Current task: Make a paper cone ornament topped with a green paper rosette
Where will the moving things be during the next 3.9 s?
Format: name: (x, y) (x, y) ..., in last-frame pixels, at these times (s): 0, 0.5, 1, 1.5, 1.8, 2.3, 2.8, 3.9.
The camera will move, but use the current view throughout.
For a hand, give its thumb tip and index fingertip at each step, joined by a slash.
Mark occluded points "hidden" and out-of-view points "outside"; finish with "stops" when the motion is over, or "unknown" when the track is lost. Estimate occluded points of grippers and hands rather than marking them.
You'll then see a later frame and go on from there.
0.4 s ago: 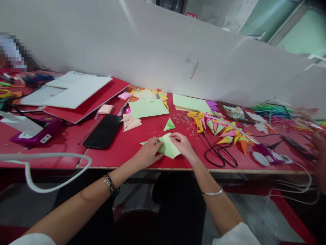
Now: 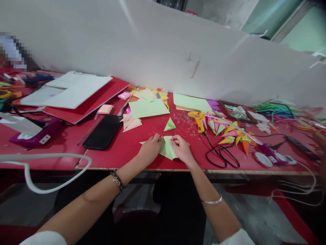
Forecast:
light green origami paper: (163, 148) (164, 150) (164, 150) (164, 150) (165, 151) (157, 145) (158, 145) (157, 130)
light green paper strip: (171, 146) (170, 146) (172, 145) (189, 151) (173, 138) (142, 109) hidden (148, 96)
left hand: (158, 143)/(161, 139) (158, 144)/(162, 138) (158, 144)/(162, 139) (158, 144)/(162, 139) (165, 143)/(166, 142) (145, 110)/(144, 113) unknown
right hand: (173, 141)/(171, 142) (174, 145)/(169, 146) (174, 149)/(170, 148) (191, 153)/(187, 151) (175, 145)/(172, 141) (163, 154)/(168, 140) (167, 153)/(166, 143) (168, 133)/(167, 127)

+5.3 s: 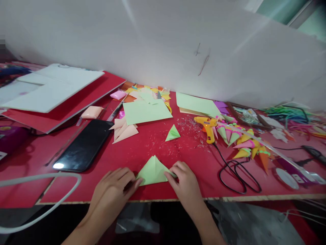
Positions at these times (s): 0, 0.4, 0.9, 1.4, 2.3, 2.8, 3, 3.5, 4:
light green origami paper: (153, 172) (153, 172) (153, 172) (151, 174) (154, 175) (153, 182) (144, 186) (147, 214) (162, 183)
left hand: (140, 180)/(133, 187) (140, 177)/(131, 185) (137, 179)/(145, 168) (132, 189)/(150, 166) (131, 193)/(151, 166) (128, 199)/(149, 170) (131, 208)/(147, 175) (145, 185)/(142, 192) (124, 144)/(127, 147)
right hand: (167, 171)/(170, 179) (167, 168)/(171, 176) (167, 166)/(172, 173) (168, 167)/(171, 171) (180, 187)/(171, 178) (180, 190)/(177, 174) (156, 205)/(153, 189) (155, 190)/(157, 199) (180, 165)/(176, 170)

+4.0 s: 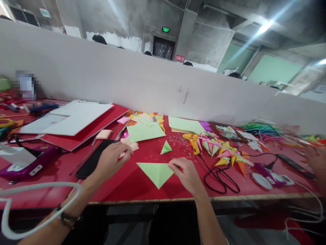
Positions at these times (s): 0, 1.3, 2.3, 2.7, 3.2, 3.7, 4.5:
light green origami paper: (157, 173) (151, 156) (155, 155) (154, 156) (154, 154) (147, 153) (148, 153)
left hand: (133, 151)/(134, 155) (148, 155)/(149, 157) (154, 165)/(152, 148) (156, 167)/(154, 148) (150, 160)/(154, 153) (138, 150)/(146, 154) (147, 154)/(143, 163)
right hand: (169, 163)/(167, 169) (156, 159)/(154, 155) (157, 159)/(161, 148) (152, 163)/(158, 145) (158, 155)/(158, 147) (158, 157)/(155, 149) (159, 156)/(156, 158)

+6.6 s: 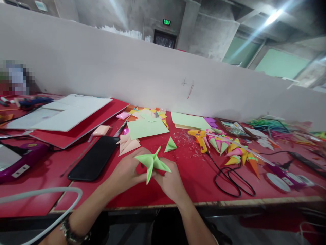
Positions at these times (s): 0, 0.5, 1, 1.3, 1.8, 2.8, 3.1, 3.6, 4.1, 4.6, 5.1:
light green origami paper: (153, 162) (148, 155) (147, 155) (147, 156) (155, 160) (154, 159) (154, 161) (154, 159) (155, 155) (155, 155) (153, 157)
left hand: (153, 171)/(152, 167) (150, 157)/(146, 164) (152, 157)/(150, 164) (151, 156)/(145, 167) (151, 159)/(142, 173) (150, 158)/(139, 171) (152, 159)/(142, 172) (151, 161)/(143, 173) (148, 156)/(138, 169) (144, 159)/(139, 167) (148, 156)/(143, 166)
right hand: (151, 170)/(148, 170) (158, 158)/(155, 159) (161, 156)/(158, 152) (156, 160)/(155, 161) (159, 157)/(160, 166) (156, 158)/(153, 167) (153, 158)/(149, 167) (152, 162)/(152, 172) (153, 162)/(149, 162) (154, 160)/(151, 162) (152, 163)/(148, 163)

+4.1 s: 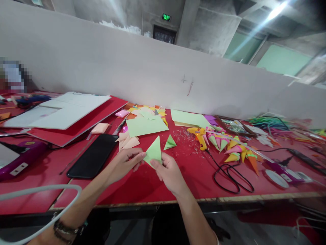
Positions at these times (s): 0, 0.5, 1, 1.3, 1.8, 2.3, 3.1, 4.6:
light green origami paper: (154, 152) (154, 152) (152, 154) (150, 156) (150, 157) (153, 160) (154, 161) (154, 156)
left hand: (147, 154)/(137, 167) (143, 156)/(138, 164) (146, 153)/(142, 163) (146, 153)/(136, 165) (145, 152)/(139, 164) (149, 155)/(144, 168) (151, 158)/(141, 171) (156, 166)/(153, 176)
right hand: (152, 159)/(148, 159) (153, 158)/(150, 160) (151, 160)/(147, 160) (146, 171)/(155, 146) (153, 163)/(150, 158) (155, 157)/(153, 159) (158, 156)/(159, 145) (154, 159)/(157, 150)

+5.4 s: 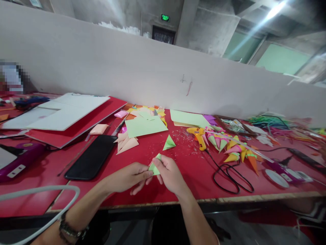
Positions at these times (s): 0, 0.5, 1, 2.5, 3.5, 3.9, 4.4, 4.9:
light green origami paper: (155, 165) (154, 159) (150, 160) (148, 160) (148, 166) (147, 161) (148, 160) (149, 158)
left hand: (154, 171)/(148, 186) (149, 161)/(139, 177) (150, 158)/(144, 169) (148, 155)/(148, 170) (150, 157)/(145, 173) (152, 163)/(141, 170) (150, 164)/(154, 151) (152, 159)/(155, 155)
right hand: (154, 158)/(156, 170) (157, 153)/(154, 164) (147, 161)/(152, 177) (154, 157)/(150, 166) (159, 164)/(158, 169) (157, 159)/(157, 168) (157, 156)/(156, 167) (154, 159)/(152, 156)

